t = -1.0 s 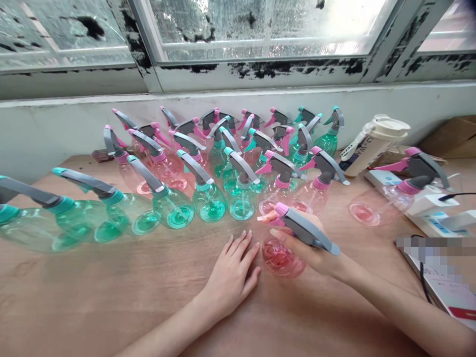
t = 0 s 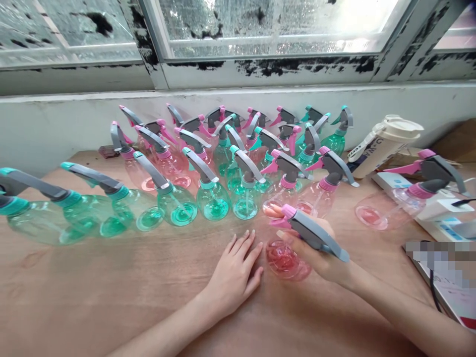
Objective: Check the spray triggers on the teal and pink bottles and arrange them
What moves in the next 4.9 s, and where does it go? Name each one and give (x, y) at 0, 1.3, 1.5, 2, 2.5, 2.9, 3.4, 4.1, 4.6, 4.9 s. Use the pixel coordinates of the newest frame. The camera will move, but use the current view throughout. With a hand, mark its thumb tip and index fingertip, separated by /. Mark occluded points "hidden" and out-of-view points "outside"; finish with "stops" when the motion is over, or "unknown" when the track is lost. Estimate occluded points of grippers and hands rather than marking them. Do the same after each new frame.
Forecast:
pink spray bottle: (294, 249) (297, 250) (296, 249) (296, 249) (296, 249) (298, 252) (296, 249) (331, 260) (364, 204) (356, 191)
right hand: (282, 236)/(269, 217) (284, 235)/(288, 243) (284, 236)/(275, 226) (283, 235)/(279, 231) (285, 235)/(277, 233) (285, 236)/(286, 245) (282, 247)/(283, 217) (328, 286)/(331, 250) (358, 213)/(373, 197) (352, 196)/(369, 182)

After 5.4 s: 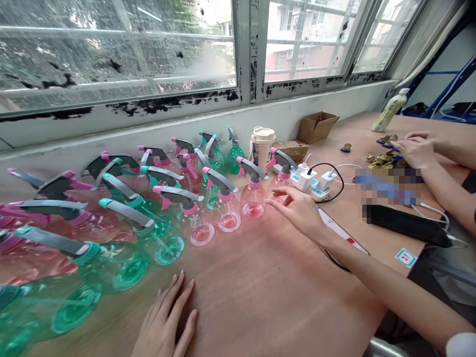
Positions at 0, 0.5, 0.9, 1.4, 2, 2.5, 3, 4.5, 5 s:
pale pink spray bottle: (281, 180) (280, 186) (300, 193) (175, 313) (141, 353) (161, 322) (163, 314) stops
left hand: (191, 315)/(194, 281) (192, 313)/(194, 280) (195, 314)/(195, 285) (174, 330)/(181, 309) (161, 340)/(169, 322) (160, 338)/(168, 315) (161, 336)/(168, 311) (164, 334)/(171, 305) (165, 335)/(171, 306)
right hand: (267, 199)/(272, 191) (269, 185)/(279, 180) (285, 192)/(297, 187) (159, 338)/(165, 302) outside/(131, 302) (159, 308)/(119, 307) (134, 314)/(143, 296) (146, 304)/(132, 289) (142, 304)/(146, 303)

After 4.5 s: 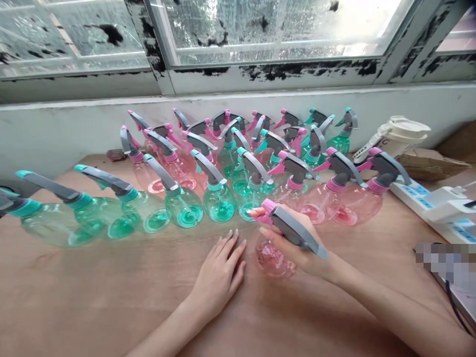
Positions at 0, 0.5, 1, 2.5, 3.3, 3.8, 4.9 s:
right hand: (266, 234)/(257, 217) (266, 232)/(268, 233) (268, 234)/(264, 228) (268, 240)/(258, 214) (268, 234)/(267, 236) (268, 238)/(260, 224) (268, 236)/(272, 239)

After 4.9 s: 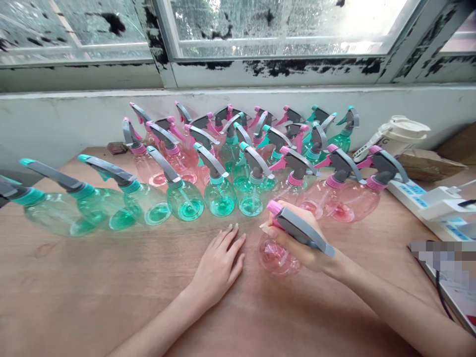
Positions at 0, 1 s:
pale pink spray bottle: (285, 247) (323, 267)
right hand: (268, 228)/(271, 231) (320, 269)/(320, 257)

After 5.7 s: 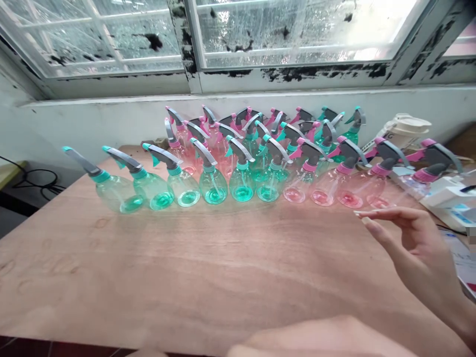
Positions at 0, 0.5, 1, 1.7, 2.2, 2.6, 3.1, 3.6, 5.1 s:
teal spray bottle: (114, 189) (114, 189) (114, 189) (94, 205) (135, 258) (285, 233) (306, 226) hidden (293, 218)

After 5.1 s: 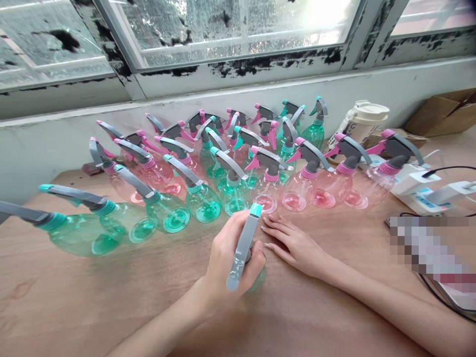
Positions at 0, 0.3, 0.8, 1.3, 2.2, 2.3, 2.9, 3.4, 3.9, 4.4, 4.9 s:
teal spray bottle: (248, 264) (249, 264) (248, 265) (248, 265) (248, 264) (248, 264) (242, 258) stops
left hand: (259, 243)/(265, 220) (259, 243)/(264, 223) (259, 238)/(266, 234) (259, 241)/(267, 227) (260, 241)/(264, 220) (260, 240)/(264, 225) (259, 238)/(263, 216) (255, 241)/(263, 218) (261, 249)/(269, 231) (264, 238)/(259, 239) (251, 243)/(259, 235)

